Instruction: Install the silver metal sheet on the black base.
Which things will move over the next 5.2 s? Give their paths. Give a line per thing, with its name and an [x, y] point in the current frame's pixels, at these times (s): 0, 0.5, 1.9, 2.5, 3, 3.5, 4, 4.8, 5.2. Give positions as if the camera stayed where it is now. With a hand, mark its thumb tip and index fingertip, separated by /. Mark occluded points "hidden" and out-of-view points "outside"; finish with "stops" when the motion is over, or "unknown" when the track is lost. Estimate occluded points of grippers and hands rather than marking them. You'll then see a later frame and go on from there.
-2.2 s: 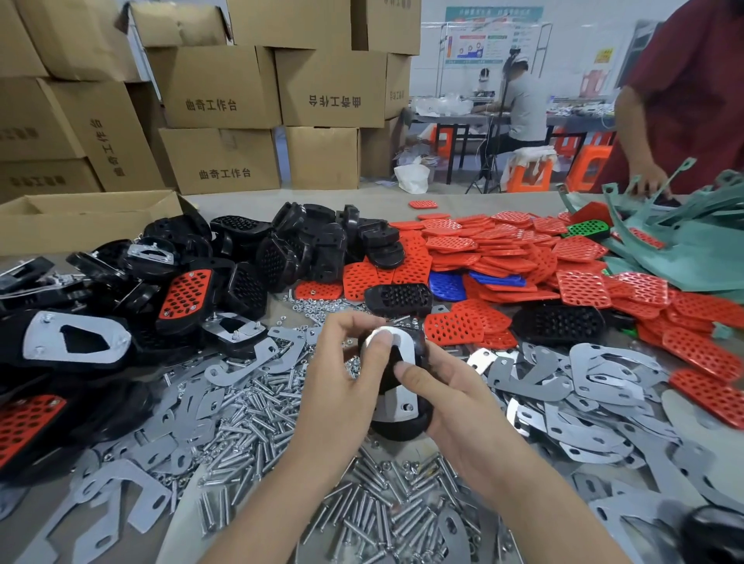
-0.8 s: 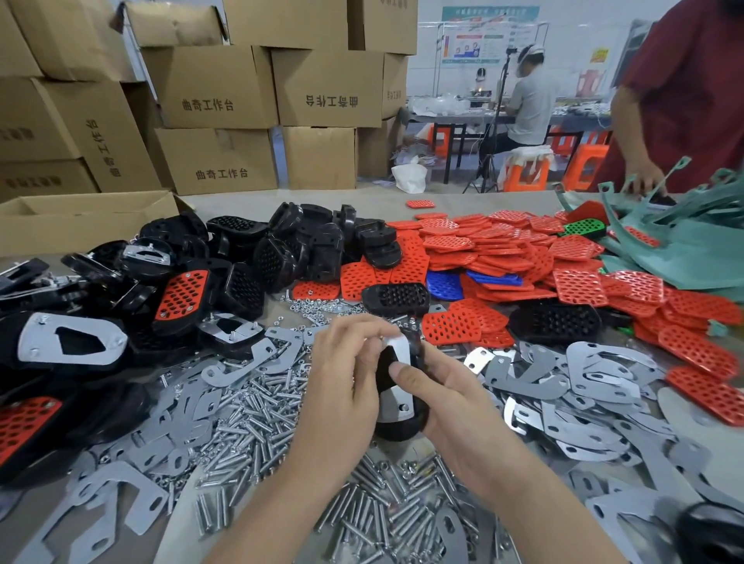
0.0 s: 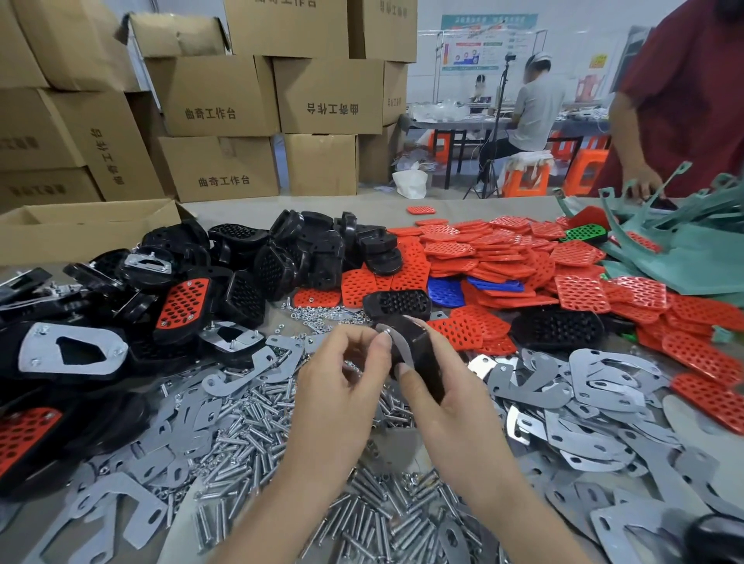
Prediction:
black base with silver metal plate: [412, 358] [415, 359] [450, 359] [432, 363] [426, 363] [422, 363] [431, 355] [417, 352] [423, 358]
small silver nut: hidden hidden hidden [398, 354] [409, 370] [408, 372] [405, 363] hidden hidden
left hand: [386, 333]/[390, 346] [387, 347]/[385, 349] [356, 361]/[358, 357] [394, 360]/[401, 346] [415, 374]/[409, 364] [410, 381]/[406, 375] [403, 364]/[412, 356] [372, 344]/[381, 336] [387, 347]/[395, 339]
right hand: [400, 365]/[387, 325] [402, 370]/[394, 324] [454, 346]/[448, 330] [437, 365]/[424, 348] [424, 360]/[411, 339] [422, 360]/[409, 335] [435, 353]/[416, 331] [411, 353]/[404, 321] [410, 371]/[393, 351]

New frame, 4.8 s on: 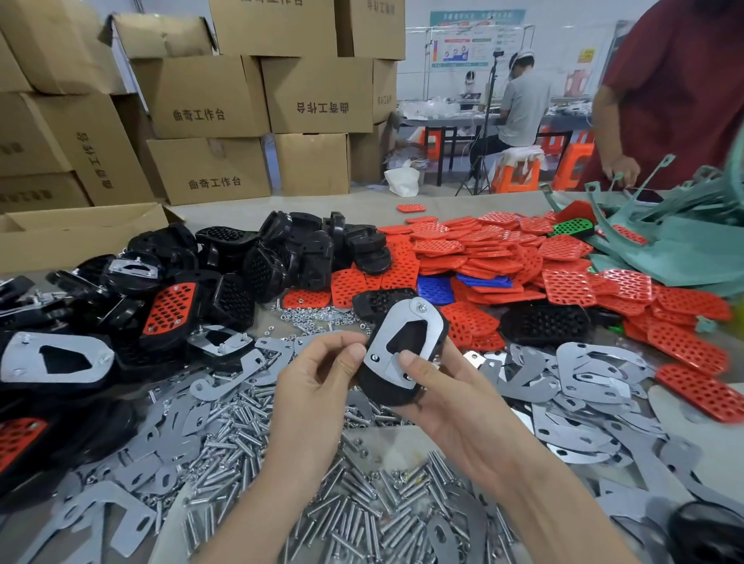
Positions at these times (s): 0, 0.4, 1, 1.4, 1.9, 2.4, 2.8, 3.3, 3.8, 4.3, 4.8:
black base with silver metal plate: [403, 350] [409, 356] [415, 353] [416, 353] [412, 353] [412, 353] [416, 352] stops
left hand: [358, 343]/[367, 335] [373, 346]/[380, 338] [392, 359]/[394, 353] [398, 364]/[400, 359] [393, 364]/[387, 365] [389, 355]/[387, 341] [385, 358]/[396, 350] [387, 359]/[395, 349] [386, 362]/[391, 355] [387, 362]/[405, 353] [387, 356]/[397, 350]
right hand: [397, 351]/[391, 319] [396, 369]/[380, 350] [391, 365]/[383, 349] [396, 365]/[387, 345] [397, 362]/[395, 342] [400, 358]/[396, 338] [402, 358]/[399, 337] [402, 359]/[402, 336] stops

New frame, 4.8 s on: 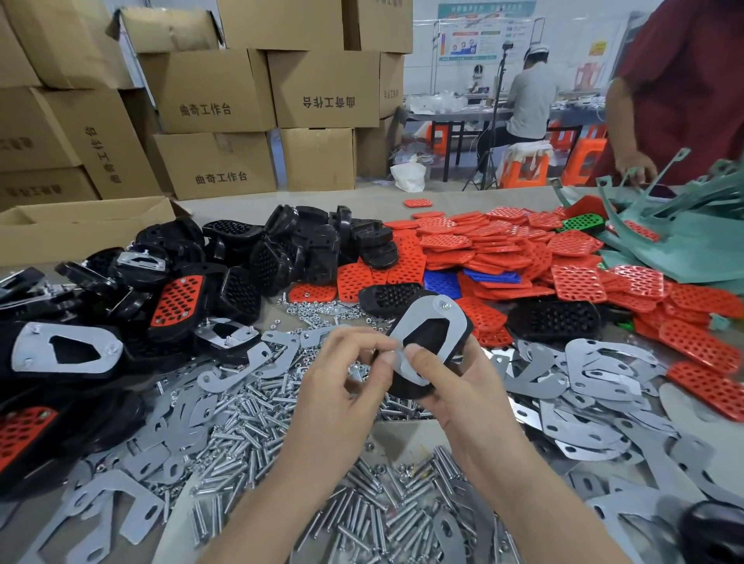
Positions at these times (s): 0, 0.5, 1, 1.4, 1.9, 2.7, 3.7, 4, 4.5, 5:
left hand: [394, 350]/[404, 345] [387, 351]/[385, 348] [393, 351]/[384, 356] [391, 351]/[394, 347] [394, 357]/[388, 358] [390, 354]/[391, 348] [392, 354]/[393, 321] [393, 361]/[405, 328] [394, 365]/[403, 344] [401, 360]/[398, 332]

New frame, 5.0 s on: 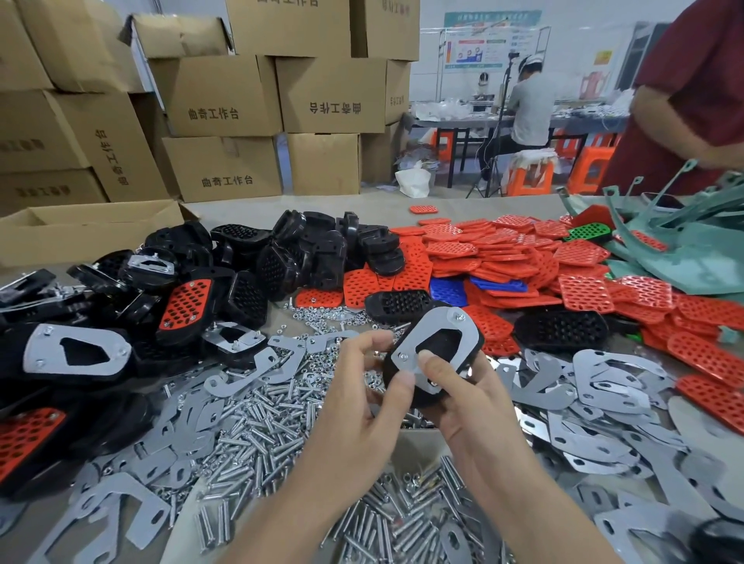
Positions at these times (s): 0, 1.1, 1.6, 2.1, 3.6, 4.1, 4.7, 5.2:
black base with silver metal plate: [432, 354] [438, 354] [436, 351] [433, 355] [427, 346] [461, 343] [443, 340] [443, 341]
left hand: [410, 369]/[407, 340] [410, 363]/[426, 352] [412, 368]/[409, 341] [410, 360]/[407, 346] [393, 359]/[402, 381] [343, 327]/[341, 344] [328, 352]/[339, 348] [344, 346]/[342, 351]
right hand: [414, 362]/[420, 338] [423, 364]/[425, 339] [423, 360]/[425, 335] [418, 367]/[419, 339] [405, 365]/[429, 350] [443, 343]/[465, 321] [437, 353]/[433, 333] [435, 352]/[434, 333]

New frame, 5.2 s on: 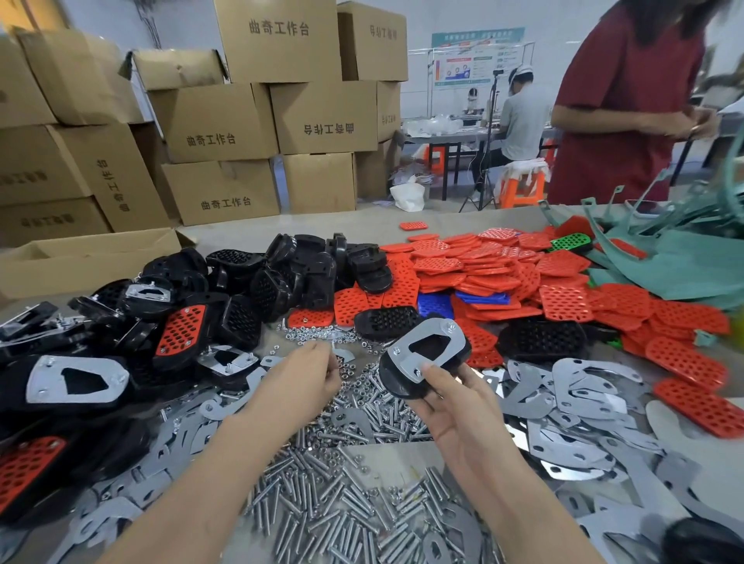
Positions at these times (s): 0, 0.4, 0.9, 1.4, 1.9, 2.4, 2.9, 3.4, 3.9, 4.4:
black base with silver metal plate: [424, 356] [424, 357] [414, 358] [411, 360] [413, 357] [414, 355] [414, 358] [413, 357] [413, 356] [405, 353]
small silver nut: hidden [389, 370] [404, 381] [400, 382] [397, 382] [400, 381] [399, 383] [402, 382] [403, 383] [397, 377]
left hand: [333, 364]/[331, 369] [391, 380]/[397, 364] [405, 389]/[404, 383] [406, 388]/[400, 387] [405, 389]/[395, 372] [401, 387]/[400, 376] [397, 388]/[406, 367] [400, 385]/[402, 380] [398, 388]/[410, 379] [395, 389]/[402, 384]
right hand: [416, 366]/[417, 348] [411, 371]/[413, 357] [399, 382]/[397, 365] [395, 385]/[400, 362] [403, 375]/[392, 357] [402, 377]/[401, 357] [402, 375]/[403, 355] [400, 378]/[414, 352] [401, 376]/[412, 362] [395, 378]/[394, 351]

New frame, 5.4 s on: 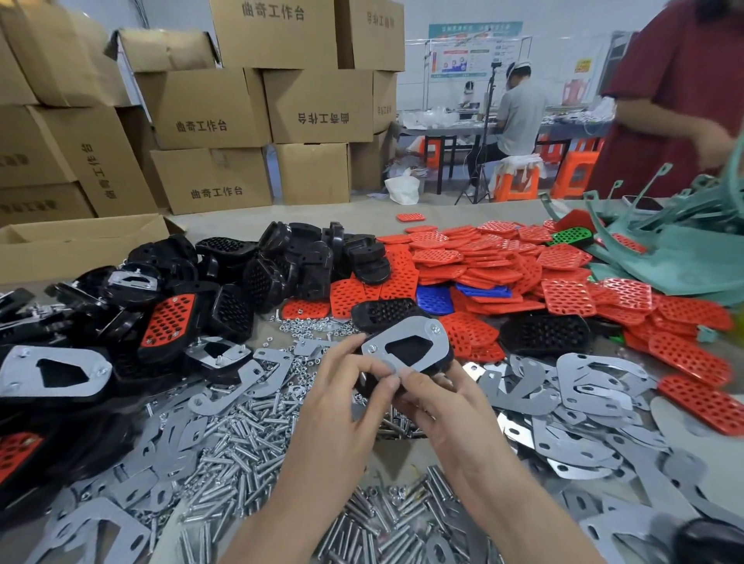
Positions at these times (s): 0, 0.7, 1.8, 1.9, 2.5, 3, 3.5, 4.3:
small silver nut: [396, 372] [396, 373] [393, 374] [393, 374] [392, 372] [381, 374] [393, 371] [392, 372]
left hand: [396, 381]/[395, 375] [390, 377]/[401, 379] [385, 391]/[391, 381] [391, 390]/[394, 380] [394, 383]/[395, 375] [386, 380]/[383, 392] [393, 383]/[388, 375] [398, 386]/[391, 384]
right hand: [400, 375]/[399, 354] [403, 371]/[404, 355] [397, 368]/[413, 361] [398, 368]/[413, 360] [401, 366]/[417, 361] [390, 370]/[409, 362] [411, 353]/[416, 343] [399, 366]/[409, 357]

